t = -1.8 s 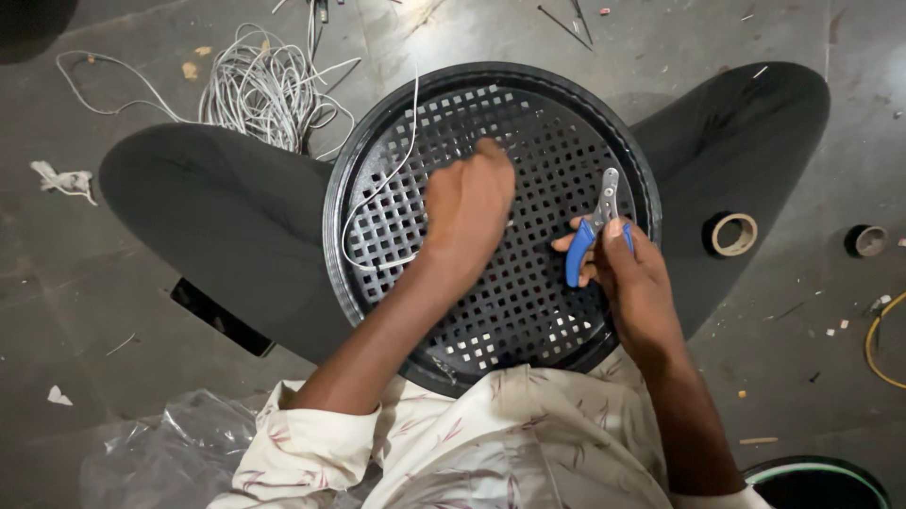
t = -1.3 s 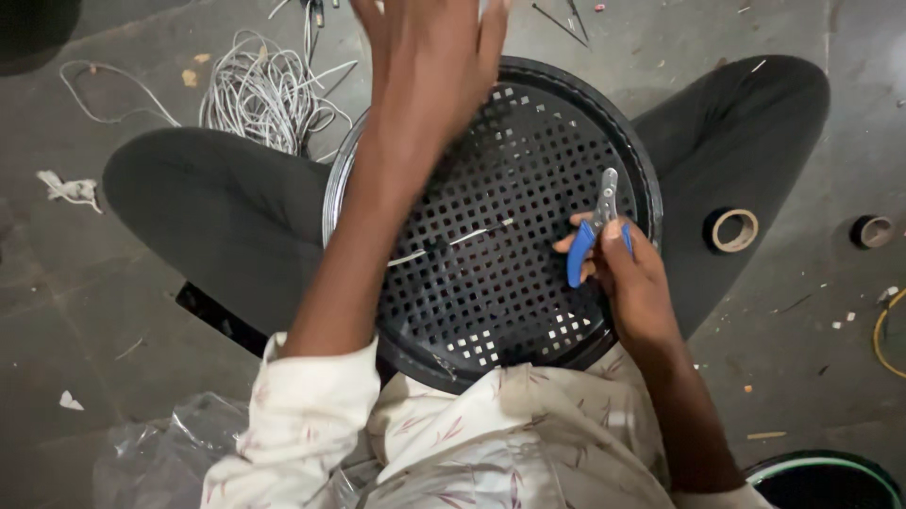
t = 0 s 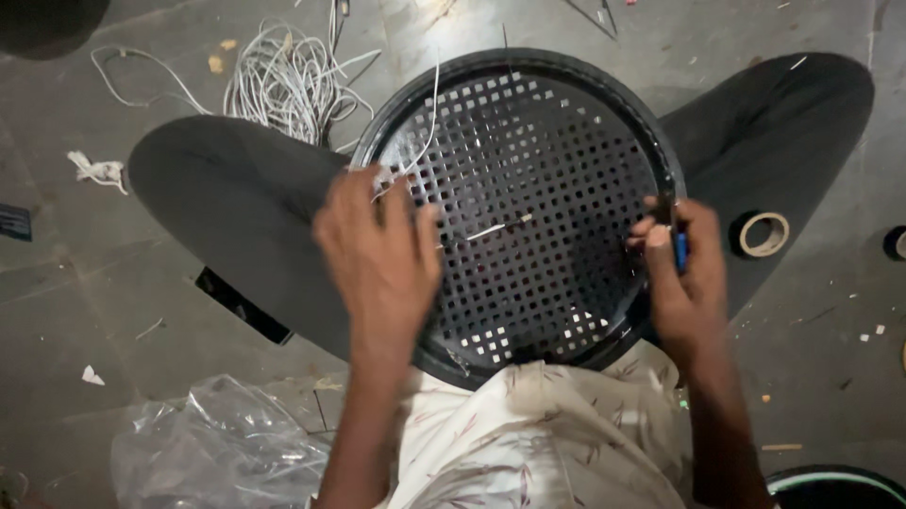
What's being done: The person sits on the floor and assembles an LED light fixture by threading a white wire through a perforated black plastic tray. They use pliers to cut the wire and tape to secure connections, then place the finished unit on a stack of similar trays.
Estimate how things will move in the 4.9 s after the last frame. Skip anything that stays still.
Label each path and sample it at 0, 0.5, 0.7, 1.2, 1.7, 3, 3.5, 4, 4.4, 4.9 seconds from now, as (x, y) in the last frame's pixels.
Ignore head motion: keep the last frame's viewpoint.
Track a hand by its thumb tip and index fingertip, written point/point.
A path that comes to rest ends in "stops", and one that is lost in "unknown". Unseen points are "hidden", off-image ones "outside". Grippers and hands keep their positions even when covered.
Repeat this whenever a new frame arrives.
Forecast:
black perforated tray with green rim: (515, 219) (506, 224) (508, 235) (508, 235) (510, 231) (469, 221) (517, 188) (526, 199) (529, 202) (522, 228)
blue-handled pliers: (675, 238) (624, 177) (525, 63) (652, 20) (642, 48) stops
long white wire: (411, 167) (338, 237) (298, 258) (323, 281) (323, 281) (296, 78) (309, 136) (314, 146) (338, 151) (359, 125)
left hand: (437, 209)/(406, 185) (319, 205)/(307, 201) (276, 250)/(258, 254) (209, 294)/(215, 293) (167, 364)/(172, 357) (245, 193)/(305, 83) (266, 179)/(316, 26) (306, 159)/(340, 56) (274, 120)/(340, 57) (267, 100)/(345, 55)
right hand: (650, 232)/(653, 203) (605, 177)/(615, 160) (512, 71)/(506, 66) (634, 21)/(667, 2) (608, 88)/(625, 100) (539, 380)/(529, 392) (621, 307)/(636, 273) (623, 312)/(633, 281) (624, 313)/(644, 274) (665, 314)/(655, 279)

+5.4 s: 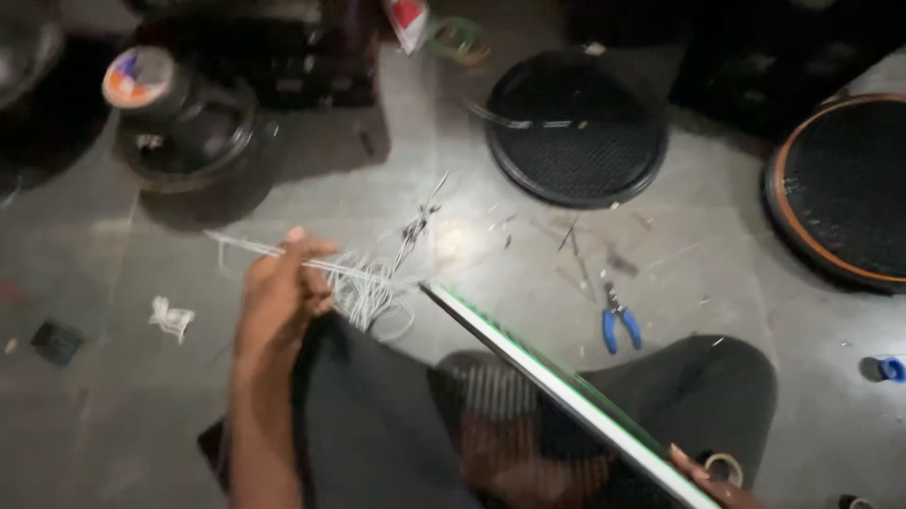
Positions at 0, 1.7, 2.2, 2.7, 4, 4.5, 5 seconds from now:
black perforated tray with green rim: (573, 400) outside outside hidden hidden hidden hidden
black perforated tray with orange rim: (845, 191) (845, 191) (845, 191) (845, 191) (845, 191) (905, 181) outside
plain black perforated tray: (578, 130) (578, 130) (580, 116) (582, 103) (575, 123) (575, 114) (575, 114)
long white wire: (326, 264) outside hidden hidden hidden hidden hidden
right hand: (688, 427)/(666, 401) outside (678, 130)/(684, 122) (586, 163)/(578, 145) (589, 201)/(590, 188) (895, 225)/(871, 240) outside

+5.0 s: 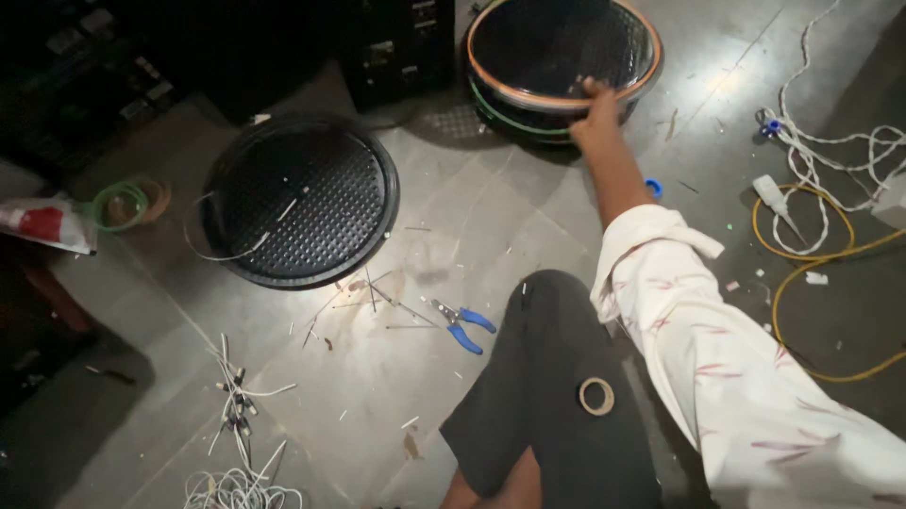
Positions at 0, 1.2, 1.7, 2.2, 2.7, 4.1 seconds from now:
blue-handled pliers: (459, 322) hidden (424, 390) (391, 456) stops
black perforated tray with orange rim: (563, 51) (368, 415) outside outside (294, 483) (327, 485)
left hand: (250, 470)/(228, 456) (188, 505)/(206, 461) outside/(191, 507) outside/(232, 464) (140, 474)/(252, 419) (298, 486)/(288, 441)
right hand: (592, 49)/(602, 39) (519, 455)/(507, 397) (410, 420)/(400, 387) (250, 412)/(215, 408) (292, 455)/(286, 431) (336, 462)/(335, 442)

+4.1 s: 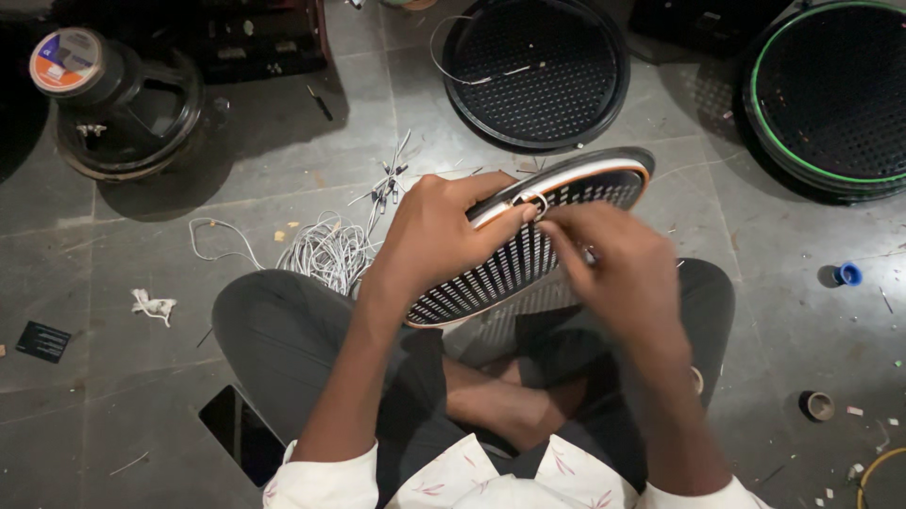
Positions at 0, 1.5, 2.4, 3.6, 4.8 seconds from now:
black perforated tray with orange rim: (527, 238) (561, 244) (591, 261) (505, 326) (498, 344)
left hand: (526, 215)/(518, 191) (550, 242)/(552, 208) (556, 283)/(521, 263) (501, 451)/(493, 438) (497, 461)/(477, 462)
right hand: (546, 227)/(553, 214) (559, 249)/(569, 236) (635, 275)/(672, 255) (538, 380)/(538, 367) (412, 191)/(419, 189)

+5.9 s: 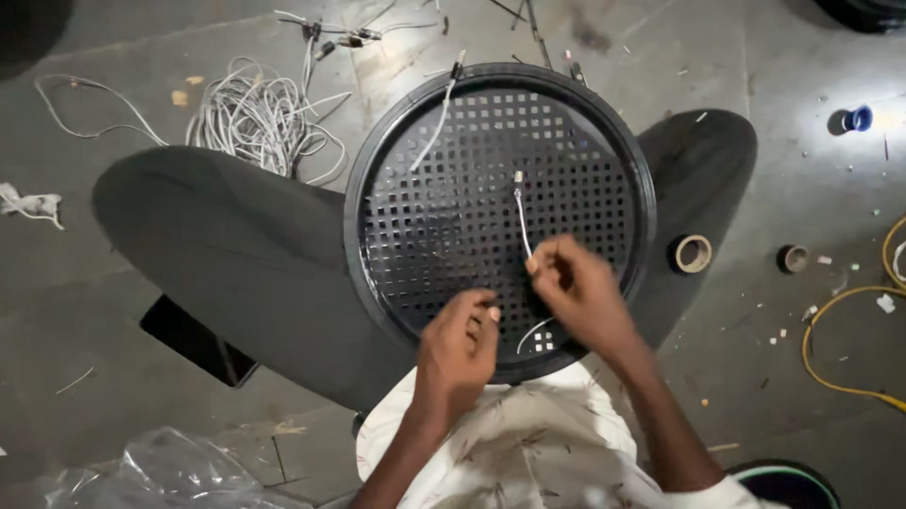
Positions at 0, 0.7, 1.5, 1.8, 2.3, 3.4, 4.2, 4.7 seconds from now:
black perforated tray with orange rim: (500, 223) (508, 237) (503, 223) (500, 220) (500, 211) (518, 217) (519, 208) (520, 210)
short white wire with connector: (522, 219) (512, 249) (509, 238) (508, 239) (509, 241) (527, 243) stops
left hand: (494, 312)/(489, 298) (525, 229)/(521, 201) (518, 212)/(500, 218) (523, 211)/(502, 215) (519, 222)/(503, 226) (366, 129)/(377, 130) (410, 155)/(448, 159) (407, 164)/(448, 167)
right hand: (532, 269)/(532, 262) (546, 257)/(557, 251) outside outside outside (626, 218)/(625, 207) (644, 218)/(644, 207) (636, 216)/(636, 204)

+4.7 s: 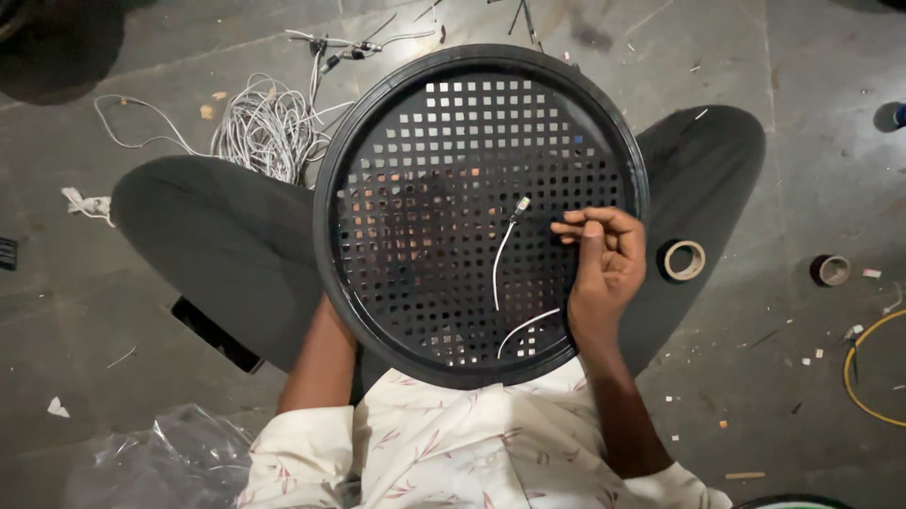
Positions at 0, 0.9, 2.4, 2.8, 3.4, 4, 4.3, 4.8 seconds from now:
black perforated tray with orange rim: (481, 216) (473, 214) (470, 215) (471, 217) (441, 231) (449, 225) stops
short white wire with connector: (503, 249) (502, 249) (503, 251) (504, 253) (484, 262) (480, 252) (480, 252) (469, 244)
black cable tie: (545, 221) (522, 220) (524, 219) (528, 218) (502, 226) (487, 222) (476, 219) (457, 218)
left hand: (368, 173)/(410, 175) (356, 179)/(402, 178) (346, 177)/(397, 177) (345, 174)/(398, 173) (274, 181)/(336, 168) (434, 236)/(422, 215) (436, 234)/(429, 223) (440, 232)/(439, 215)
right hand: (592, 224)/(592, 212) (557, 225)/(555, 208) (559, 224)/(556, 207) (550, 219)/(551, 205) (521, 232)/(519, 221) (502, 228)/(501, 217) (489, 231)/(488, 218) (469, 225)/(473, 208)

